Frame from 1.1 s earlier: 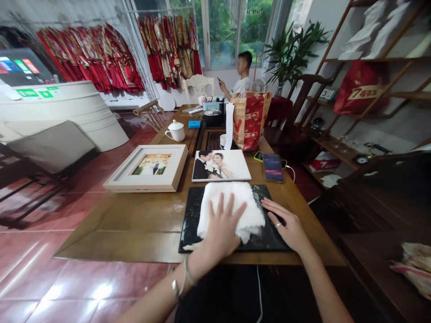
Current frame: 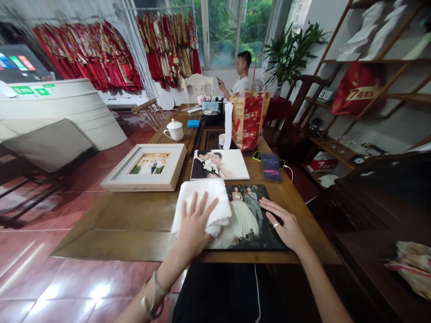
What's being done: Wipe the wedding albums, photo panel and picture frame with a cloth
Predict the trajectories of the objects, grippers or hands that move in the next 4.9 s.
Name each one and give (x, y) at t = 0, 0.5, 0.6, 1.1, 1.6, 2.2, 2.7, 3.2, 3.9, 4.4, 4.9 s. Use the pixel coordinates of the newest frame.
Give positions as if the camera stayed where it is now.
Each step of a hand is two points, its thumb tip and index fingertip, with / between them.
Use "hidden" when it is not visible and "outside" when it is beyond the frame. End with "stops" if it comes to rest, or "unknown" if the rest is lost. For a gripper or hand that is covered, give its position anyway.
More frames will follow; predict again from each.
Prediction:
white cloth: (202, 205) (198, 213) (201, 194) (196, 238) (216, 194) (229, 211) (243, 231) (238, 196) (234, 194) (222, 186) (236, 198)
left hand: (199, 233)/(217, 201) (194, 236)/(215, 205) (198, 216)/(216, 191) (189, 276)/(216, 231) (223, 214)/(231, 189) (239, 239)/(245, 207) (262, 262)/(255, 220) (245, 220)/(250, 192) (229, 213)/(250, 195) (218, 205)/(237, 188) (245, 221)/(250, 194)

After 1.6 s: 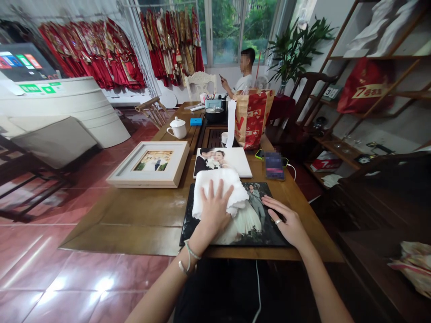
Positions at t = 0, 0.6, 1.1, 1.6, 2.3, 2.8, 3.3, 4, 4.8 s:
white cloth: (218, 191) (231, 208) (244, 228) (240, 193) (236, 191) (224, 183) (238, 195) (205, 215) (213, 198)
left hand: (225, 211)/(232, 186) (241, 235)/(247, 204) (263, 258)/(257, 217) (247, 217)/(252, 190) (231, 210)/(251, 192) (220, 202)/(239, 186) (247, 218)/(252, 192) (208, 244)/(221, 209) (215, 219)/(226, 193)

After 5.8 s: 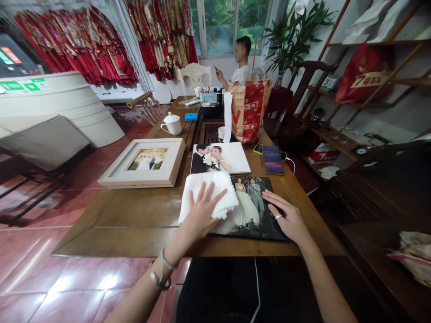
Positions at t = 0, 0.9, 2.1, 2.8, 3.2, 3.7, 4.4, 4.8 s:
white cloth: (207, 196) (206, 188) (212, 205) (223, 193) (237, 223) (239, 192) (251, 231) (238, 189)
left hand: (216, 215)/(226, 191) (218, 201)/(223, 183) (227, 226)/(231, 198) (239, 210)/(240, 187) (256, 255)/(258, 220) (255, 210)/(254, 186) (272, 265)/(266, 220) (252, 209)/(254, 185)

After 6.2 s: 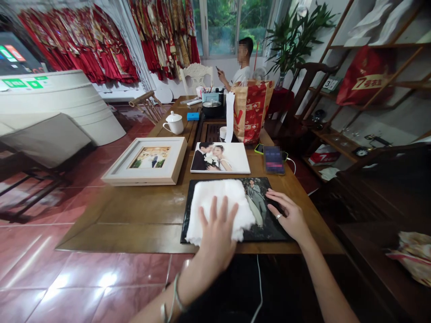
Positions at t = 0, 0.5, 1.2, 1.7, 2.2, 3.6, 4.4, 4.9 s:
white cloth: (218, 209) (216, 196) (234, 233) (200, 197) (235, 205) (200, 185) (206, 187) (220, 243)
left hand: (232, 238)/(238, 205) (220, 220)/(234, 194) (245, 271)/(254, 228) (207, 218)/(218, 192) (251, 228)/(255, 201) (205, 197)/(212, 179) (210, 204)/(222, 181) (223, 279)/(239, 233)

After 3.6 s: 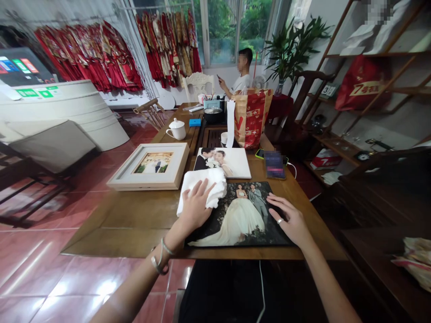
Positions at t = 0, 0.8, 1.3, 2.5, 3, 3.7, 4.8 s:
white cloth: (203, 190) (208, 192) (222, 248) (239, 193) (249, 242) (250, 227) (229, 189)
left hand: (207, 202)/(214, 184) (212, 209)/(224, 186) (226, 285)/(242, 238) (251, 213)/(253, 188) (267, 281)/(268, 233) (266, 257)/(264, 219) (233, 207)/(242, 188)

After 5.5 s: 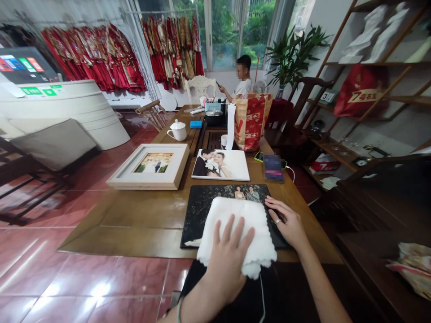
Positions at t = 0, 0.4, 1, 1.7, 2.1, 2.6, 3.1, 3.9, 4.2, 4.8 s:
white cloth: (236, 232) (217, 192) (238, 222) (206, 229) (216, 201) (256, 226) (247, 196) (135, 226) (131, 228) (131, 228)
left hand: (244, 269)/(254, 230) (221, 208)/(229, 187) (248, 254)/(253, 218) (201, 268)/(224, 222) (222, 222)/(230, 195) (272, 255)/(270, 219) (258, 215)/(260, 191) (149, 247)/(168, 217) (194, 232)/(188, 214) (186, 217)/(182, 202)
right hand: (269, 210)/(262, 204) (269, 210)/(262, 204) (269, 211)/(263, 205) (269, 210)/(263, 204) (269, 210)/(262, 203) (273, 213)/(265, 201) (274, 211)/(266, 201) (268, 208)/(268, 199) (268, 208)/(267, 200) (277, 203)/(273, 190)

